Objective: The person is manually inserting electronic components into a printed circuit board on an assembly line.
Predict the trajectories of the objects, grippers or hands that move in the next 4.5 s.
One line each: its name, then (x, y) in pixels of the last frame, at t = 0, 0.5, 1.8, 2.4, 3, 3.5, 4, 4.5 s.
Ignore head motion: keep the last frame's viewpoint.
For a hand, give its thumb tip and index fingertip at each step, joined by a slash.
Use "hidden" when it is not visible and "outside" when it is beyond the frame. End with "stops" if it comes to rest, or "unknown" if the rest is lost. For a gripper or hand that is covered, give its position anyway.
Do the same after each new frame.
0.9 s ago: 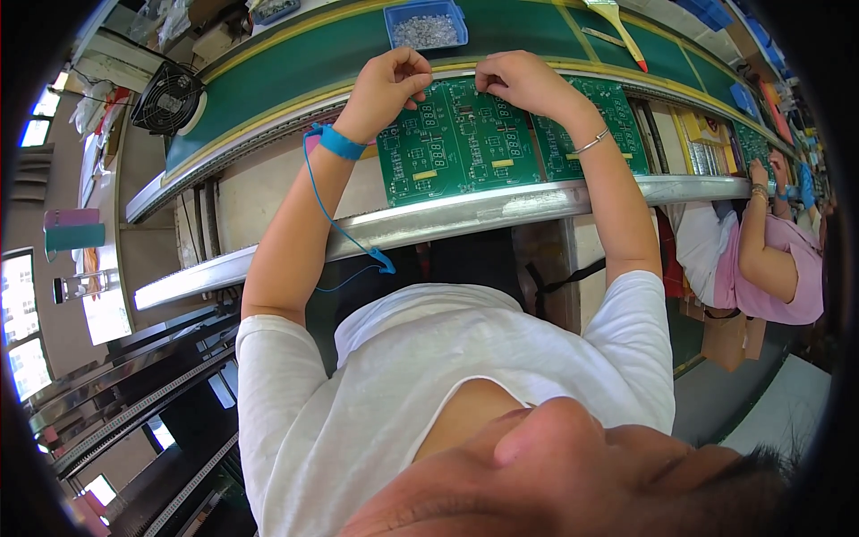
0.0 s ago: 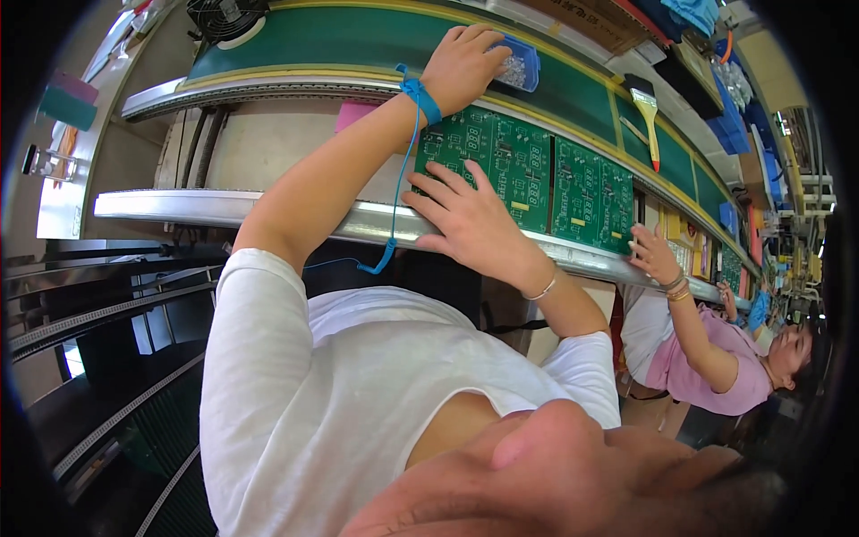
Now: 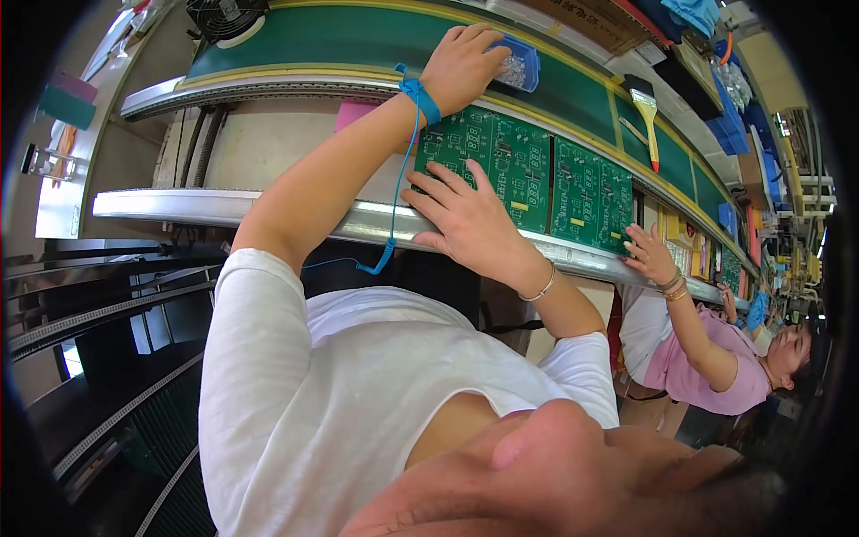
green circuit board: (486, 164) (584, 190) hidden hidden hidden (661, 229) stops
green circuit board: hidden hidden (139, 447) (149, 442) (173, 455) (388, 228) (409, 163) (346, 134)
green circuit board: hidden hidden hidden hidden (176, 454) (400, 229) (528, 188) (502, 166)
left hand: (504, 67)/(510, 50) (512, 67)/(514, 46) (142, 429)/(141, 428) (153, 444)/(150, 428) (190, 451)/(182, 442) (304, 301)/(321, 261) (346, 132)/(368, 125) (292, 121)/(304, 116)
right hand: (425, 239)/(413, 197) (523, 225)/(529, 214) (465, 145)/(449, 138) (469, 131)/(454, 127) (468, 126)/(454, 123) (517, 136)/(490, 130) (579, 199)/(568, 179) (558, 174)/(548, 158)

